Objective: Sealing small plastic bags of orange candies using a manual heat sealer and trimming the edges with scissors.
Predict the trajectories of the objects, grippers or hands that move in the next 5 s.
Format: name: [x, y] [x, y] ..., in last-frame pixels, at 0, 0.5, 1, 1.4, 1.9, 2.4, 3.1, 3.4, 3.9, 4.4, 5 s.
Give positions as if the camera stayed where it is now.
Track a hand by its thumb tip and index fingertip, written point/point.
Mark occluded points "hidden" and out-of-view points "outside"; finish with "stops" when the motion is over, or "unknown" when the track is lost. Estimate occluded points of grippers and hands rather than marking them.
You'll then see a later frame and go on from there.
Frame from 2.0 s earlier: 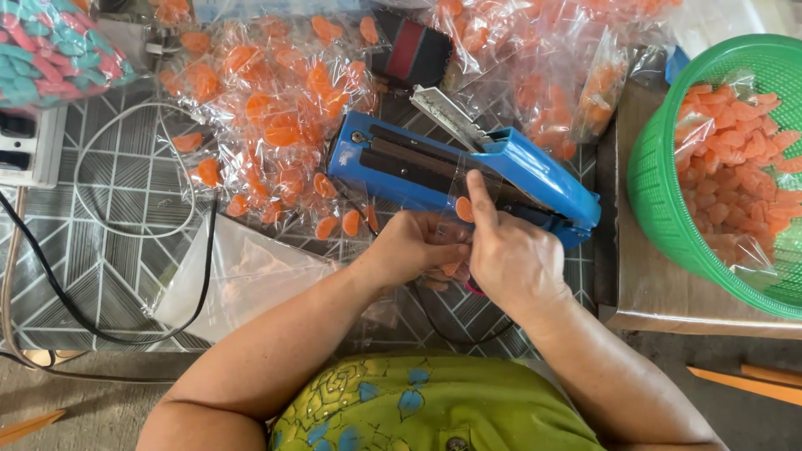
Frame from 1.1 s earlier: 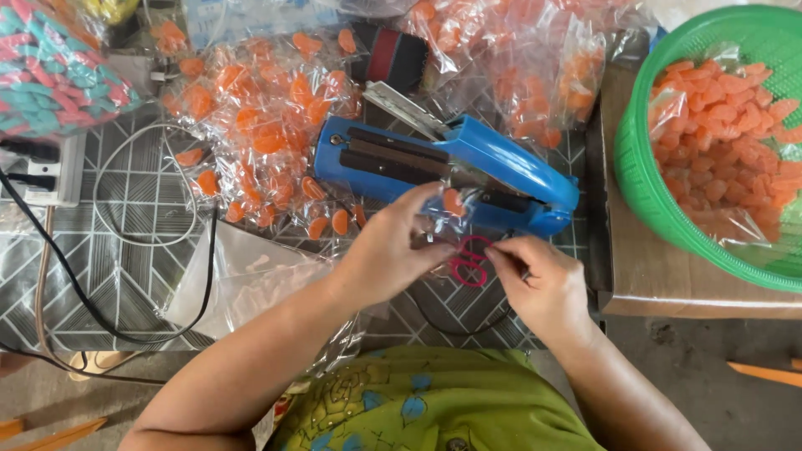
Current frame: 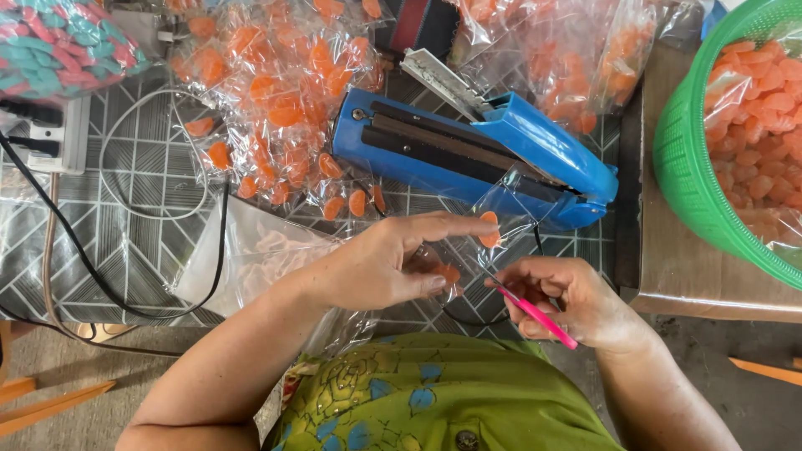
pink-handled scissors: [521, 304] [520, 307] [518, 305] [515, 304] [511, 329] [508, 302] [501, 301] [494, 300] [494, 304] [494, 304] [499, 282]
clear sealed strip of orange candies: [476, 246] [484, 259] [485, 259] [483, 261] [318, 94] [405, 227] [441, 260] [448, 266] [453, 273] [454, 280] [345, 103]
left hand: [442, 279]/[497, 226] [451, 286]/[509, 239] [452, 286]/[510, 237] [452, 291]/[509, 242] [317, 131]/[320, 30] [405, 231]/[426, 179] [434, 269]/[485, 221] [441, 275]/[493, 227] [446, 282]/[496, 226] [452, 290]/[503, 236] [355, 120]/[352, 4]
right hand: [514, 341]/[493, 288] [506, 333]/[492, 292] [500, 330]/[496, 295] [500, 332]/[495, 298] [495, 357]/[484, 309] [493, 326]/[474, 281] [499, 335]/[480, 300] [489, 331]/[474, 295] [483, 330]/[480, 306] [488, 335]/[468, 297] [489, 291]/[497, 269]

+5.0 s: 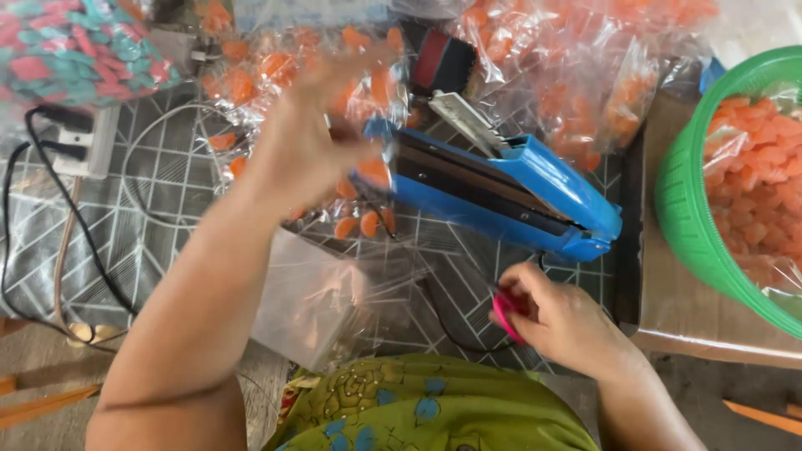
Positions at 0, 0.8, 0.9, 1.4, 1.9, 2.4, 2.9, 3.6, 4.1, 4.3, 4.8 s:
pink-handled scissors: [504, 308] [506, 270] [506, 270] [512, 284] stops
small clear plastic bag: hidden [373, 294] [373, 292] [384, 274] [517, 288] [529, 285] [522, 281] [526, 280] [526, 278] [527, 275] [523, 280]
orange candy slice: hidden hidden hidden hidden hidden hidden hidden hidden hidden outside [564, 256]
left hand: [383, 147]/[391, 46] [391, 281]/[371, 235] [387, 269]/[375, 247] [418, 264]/[402, 265] [510, 286]/[500, 286] [517, 273]/[524, 271] [512, 268]/[517, 270] [514, 275]/[524, 278] [512, 274]/[526, 275] [516, 270]/[515, 275] [516, 268]/[530, 258]
right hand: [495, 316]/[503, 295] [475, 297]/[480, 277] [478, 296]/[481, 278] [463, 289]/[471, 245] [533, 293]/[541, 304] outside outside [745, 202]/[747, 194] [752, 208]/[749, 191] [781, 180]/outside [564, 257]/[574, 248]

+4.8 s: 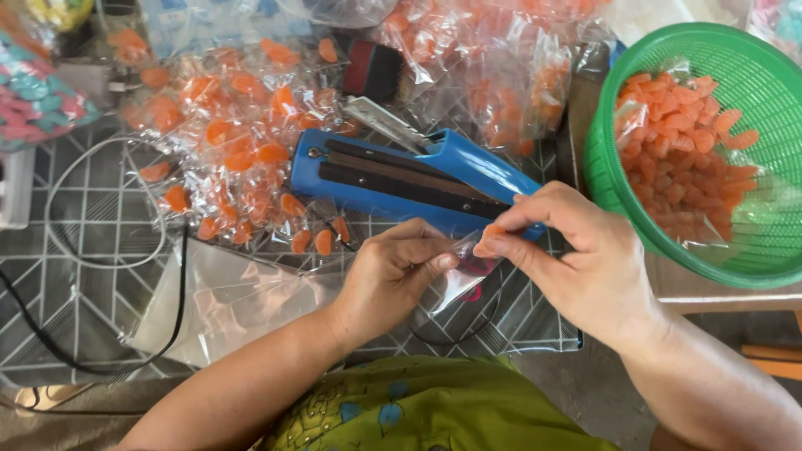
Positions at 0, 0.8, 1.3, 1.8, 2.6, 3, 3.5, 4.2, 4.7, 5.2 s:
small clear plastic bag: [459, 269] [471, 264] [383, 218] [433, 202] [432, 207] stops
orange candy slice: [489, 241] [428, 280] [374, 263] [431, 214] stops
left hand: [453, 258]/[466, 248] [436, 297]/[436, 291] [385, 264]/[381, 246] [435, 214]/[439, 213] [429, 203]/[443, 214] [431, 206]/[443, 216] [434, 216]/[438, 225] [430, 208]/[443, 218] [431, 209]/[444, 220] [433, 212]/[440, 228]
right hand: [489, 241]/[497, 232] [517, 259]/[508, 245] [473, 118]/[478, 84] [434, 132]/[425, 48] [398, 144]/[396, 75] [394, 146]/[395, 79] [392, 141]/[396, 80] [388, 144]/[395, 80] [390, 143]/[396, 90] [389, 144]/[395, 90]

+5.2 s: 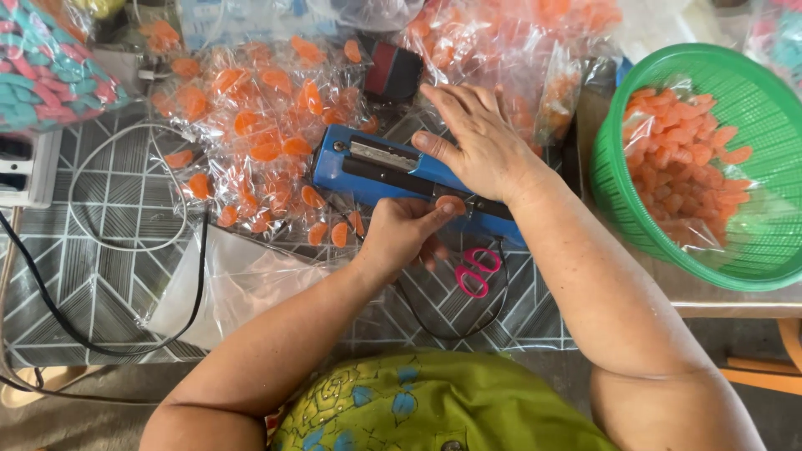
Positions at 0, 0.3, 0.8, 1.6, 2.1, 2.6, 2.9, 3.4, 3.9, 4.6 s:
blue heat sealer: [436, 182] [436, 182] [451, 175] [451, 175] [451, 174] [445, 175] [442, 177] [437, 177] [434, 177] [440, 180]
small clear plastic bag: [452, 202] [450, 198] [453, 187] [459, 186] [458, 188] [460, 194] [464, 199] stops
right hand: [418, 136]/[423, 87] [454, 124]/[452, 64] [479, 214]/[463, 195] [500, 219]/[486, 199] [523, 117]/[513, 96] [480, 108]/[466, 83] [448, 121]/[447, 92] [431, 125]/[440, 99] stops

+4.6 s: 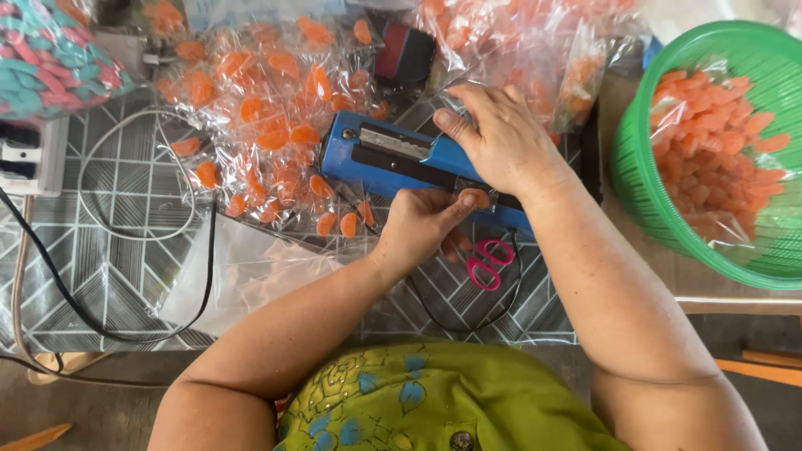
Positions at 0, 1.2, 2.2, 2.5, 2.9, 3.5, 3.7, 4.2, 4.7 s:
small clear plastic bag: [475, 194] [475, 177] [475, 191] stops
left hand: [477, 194]/[485, 205] [475, 196]/[474, 209] [465, 201]/[479, 210] [461, 205]/[474, 215] [470, 209]/[477, 214] [472, 211]/[474, 214] [477, 208]/[479, 215] [478, 202]/[481, 219] [477, 201]/[483, 215]
right hand: [440, 113]/[453, 89] [500, 206]/[476, 164] [486, 97]/[468, 44] [453, 104]/[452, 62] [440, 111]/[445, 77] [438, 110]/[444, 79] [439, 110]/[445, 81] [439, 113]/[443, 86] [444, 109]/[448, 80]

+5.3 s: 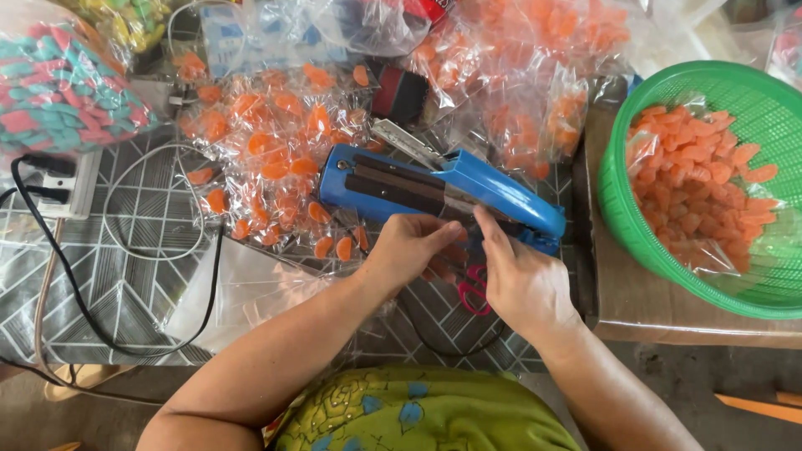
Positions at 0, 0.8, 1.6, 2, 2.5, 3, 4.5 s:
small clear plastic bag: [459, 212] [455, 207] [447, 205] [443, 211] [453, 206] [484, 254] [488, 247]
orange candy slice: [456, 233] hidden [459, 247] [440, 314] [431, 317] hidden hidden
left hand: [461, 228]/[464, 240] [460, 222]/[465, 236] [456, 241]/[459, 228] [446, 192]/[458, 189] [464, 223]/[462, 224] [480, 274]/[478, 268] [475, 245]/[472, 250]
right hand: [489, 241]/[474, 205] [478, 232]/[447, 187] [468, 255]/[456, 236] [451, 310]/[449, 306] [450, 328]/[444, 308] [682, 202]/[679, 183] [528, 219]/[533, 196]

